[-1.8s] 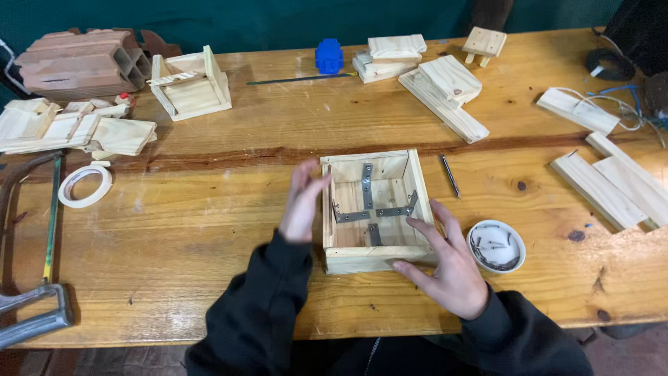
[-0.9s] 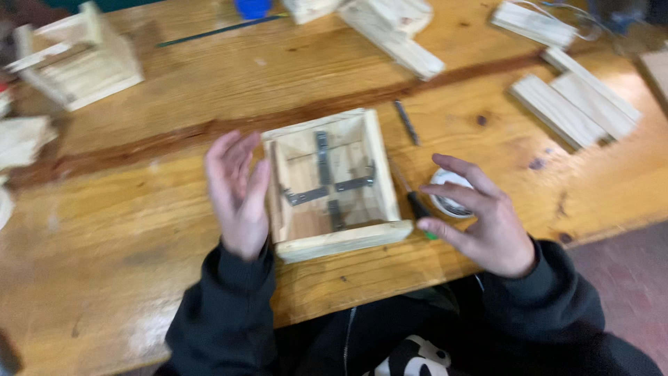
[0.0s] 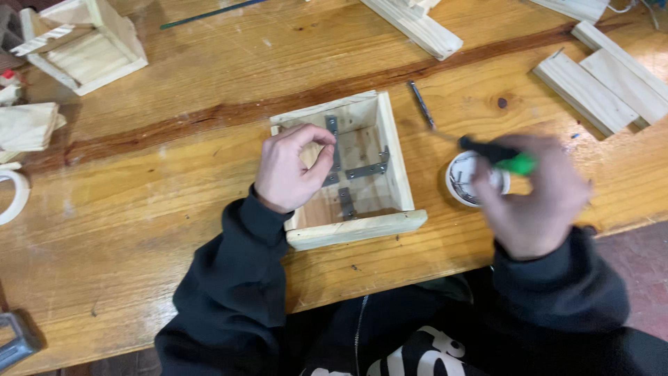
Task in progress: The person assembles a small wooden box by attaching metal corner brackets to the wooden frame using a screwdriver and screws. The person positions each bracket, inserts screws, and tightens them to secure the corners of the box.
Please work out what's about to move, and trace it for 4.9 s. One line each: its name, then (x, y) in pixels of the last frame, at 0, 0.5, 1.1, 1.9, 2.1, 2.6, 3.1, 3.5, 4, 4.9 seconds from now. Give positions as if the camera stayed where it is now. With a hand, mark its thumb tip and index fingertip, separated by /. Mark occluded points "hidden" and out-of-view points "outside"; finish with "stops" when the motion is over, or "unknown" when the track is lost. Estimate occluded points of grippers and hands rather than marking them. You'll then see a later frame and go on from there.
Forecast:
green and black screwdriver: (480, 149) (386, 111) (375, 109) (363, 113) (361, 114) (358, 121) (360, 112) (348, 110) (346, 121) (343, 117)
left hand: (329, 147)/(333, 144) (320, 150)/(321, 147) (325, 155)/(326, 154) (333, 158)/(330, 160) (335, 158)/(329, 162) (334, 160)/(329, 161) (333, 161)/(328, 166) (333, 162)/(328, 162) (331, 163)/(326, 161) (344, 121)/(353, 89)
right hand: (484, 155)/(502, 142) (374, 105)/(400, 54) (366, 101)/(388, 54) (359, 99)/(372, 40) (371, 90)/(356, 54) (361, 86)/(340, 64) (363, 74)/(348, 20) (356, 70)/(334, 34) (353, 69)/(338, 62) (323, 91)/(328, 55)

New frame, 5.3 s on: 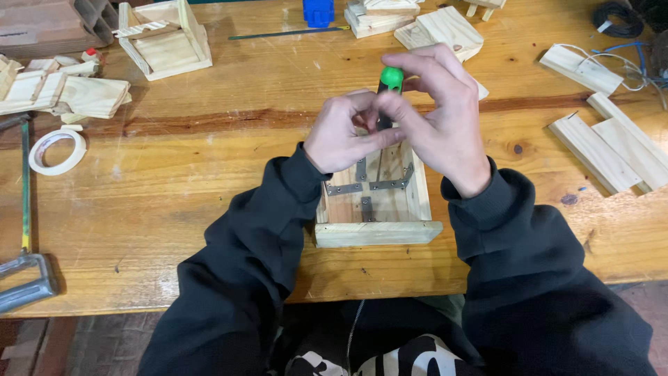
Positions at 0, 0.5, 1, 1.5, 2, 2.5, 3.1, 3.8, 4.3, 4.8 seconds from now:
open wooden box with metal brackets: (373, 186) (373, 186) (373, 186) (373, 186) (373, 186) (373, 186) (373, 186) (373, 186) (374, 189) (386, 221)
green and black screwdriver: (385, 117) (386, 118) (517, 132) (445, 194) (439, 200) (439, 200) (438, 200) (528, 146) (460, 136) (465, 148)
wooden side panel with metal bracket: (416, 178) (416, 178) (416, 178) (416, 178) (416, 178) (416, 178) (416, 178) (416, 178) (421, 174) (434, 201)
small metal screw: (376, 185) (380, 186) (397, 182) (421, 177) (426, 197) hidden hidden hidden hidden hidden
left hand: (404, 133)/(371, 131) (381, 201)/(374, 182) (380, 177)/(380, 181) (416, 182)/(422, 175) (420, 202)/(426, 196) (399, 186)/(400, 178) (387, 184)/(385, 181) (386, 153)/(381, 152) (342, 140)/(362, 132) (350, 174)/(371, 156)
right hand: (377, 92)/(383, 60) (377, 104)/(387, 66) (523, 139)/(573, 130) (443, 213)/(462, 209) (437, 202)/(440, 193) (488, 203)/(487, 202) (452, 224)/(451, 207) (578, 149)/(626, 121) (496, 138)/(531, 99) (490, 160)/(515, 127)

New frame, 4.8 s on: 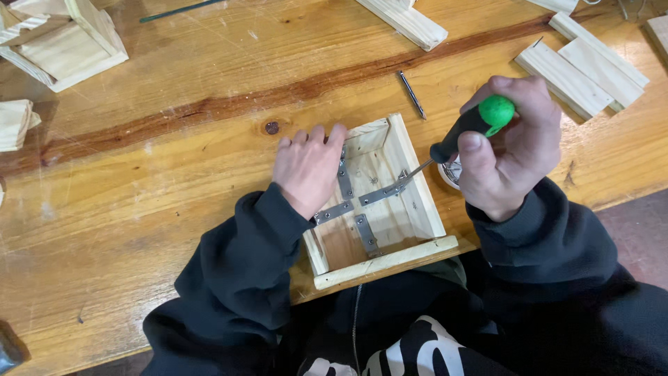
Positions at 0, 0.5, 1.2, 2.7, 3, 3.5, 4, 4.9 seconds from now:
green and black screwdriver: (451, 144) (446, 155) (446, 160) (423, 150) (425, 152) (420, 149) (416, 145) (418, 141)
left hand: (317, 162)/(335, 138) (389, 189)/(390, 181) (365, 193)/(365, 176) (421, 171)/(421, 139) (426, 167)/(419, 124) (427, 165)/(420, 126) (420, 159)/(405, 134) (421, 160)/(406, 144)
right hand: (473, 133)/(496, 86) (453, 141)/(464, 100) (456, 149)/(469, 102) (442, 124)/(434, 97) (410, 143)/(428, 97) (402, 148)/(422, 98) (399, 148)/(424, 93) (401, 148)/(437, 92)

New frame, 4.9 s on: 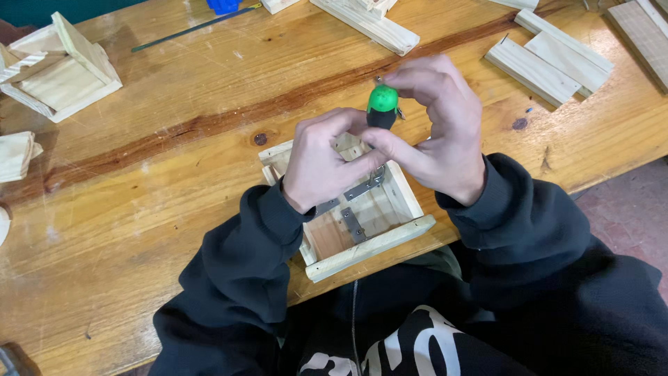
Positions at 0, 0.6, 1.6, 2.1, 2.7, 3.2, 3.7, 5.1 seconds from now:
green and black screwdriver: (379, 127) (381, 132) (389, 129) (448, 118) (408, 164) (418, 168) stops
left hand: (388, 148)/(373, 133) (390, 150)/(388, 115) (393, 156)/(384, 122) (359, 187)/(357, 184) (360, 189)/(354, 185) (359, 192)/(355, 186) (363, 182)/(354, 183) (392, 253)/(381, 229)
right hand: (363, 135)/(388, 82) (397, 119)/(394, 86) (383, 123)/(399, 88) (456, 144)/(495, 140) (410, 192)/(414, 193) (415, 184)/(419, 185) (416, 185)/(419, 187) (426, 155)/(430, 147)

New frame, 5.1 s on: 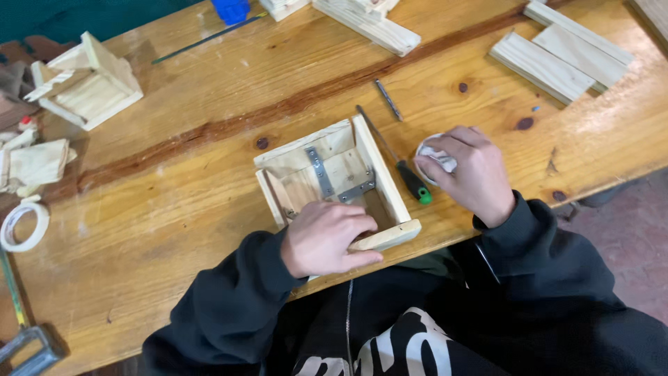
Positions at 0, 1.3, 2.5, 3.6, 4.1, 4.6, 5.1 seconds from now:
open wooden box with metal brackets: (332, 198) (290, 141) (247, 112) stops
green and black screwdriver: (402, 167) (402, 167) (402, 167) (388, 159) (396, 160) (378, 178) (365, 188)
wooden side panel with metal bracket: (379, 172) (388, 145) (348, 185) (308, 166) (285, 150) (270, 145) (266, 140)
left hand: (380, 256)/(373, 231) (320, 181)/(318, 169) (291, 142)/(284, 124) (303, 178)/(289, 192) (290, 167)/(275, 161) (281, 163)/(256, 141) (279, 166)/(258, 137)
right hand: (421, 158)/(425, 149) (403, 156)/(395, 112) (364, 187)/(342, 175) (383, 177)/(390, 157) (400, 176)/(401, 156) (387, 196)/(376, 172) (381, 198)/(369, 186)

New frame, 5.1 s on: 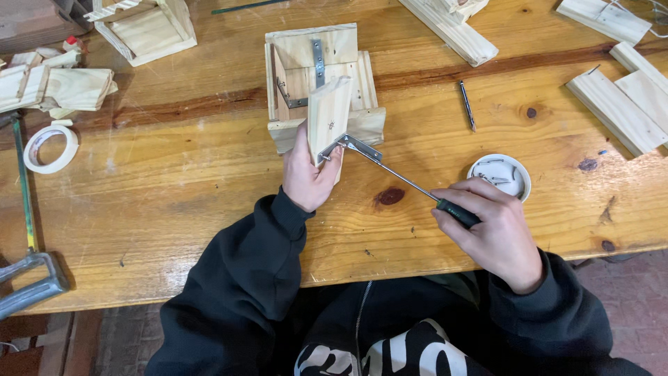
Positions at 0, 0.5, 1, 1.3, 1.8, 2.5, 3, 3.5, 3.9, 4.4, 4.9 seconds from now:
green and black screwdriver: (430, 196) (431, 199) (429, 202) (424, 204) (419, 201) (427, 226) (415, 204) (435, 219) (433, 217) (433, 212) (435, 210)
wooden side panel with metal bracket: (329, 122) (331, 124) (340, 128) (343, 130) (343, 130) (347, 132) (353, 136) (357, 137) (358, 137) (349, 132) (347, 131)
left hand: (334, 151)/(321, 117) (335, 153)/(325, 118) (337, 157)/(332, 128) (339, 155)/(338, 128) (340, 158)/(339, 138) (341, 160)/(342, 138) (346, 165)/(349, 143) (347, 164)/(352, 136) (352, 166)/(354, 143) (349, 160)/(345, 145) (347, 158)/(344, 135)
right hand: (439, 210)/(431, 194) (439, 212)/(431, 197) (442, 217)/(430, 209) (437, 218)/(422, 206) (445, 225)/(425, 210) (440, 222)/(416, 216) (440, 227)/(418, 213) (432, 233)/(416, 203) (437, 232)/(420, 207) (443, 230)/(432, 210) (454, 227)/(436, 213)

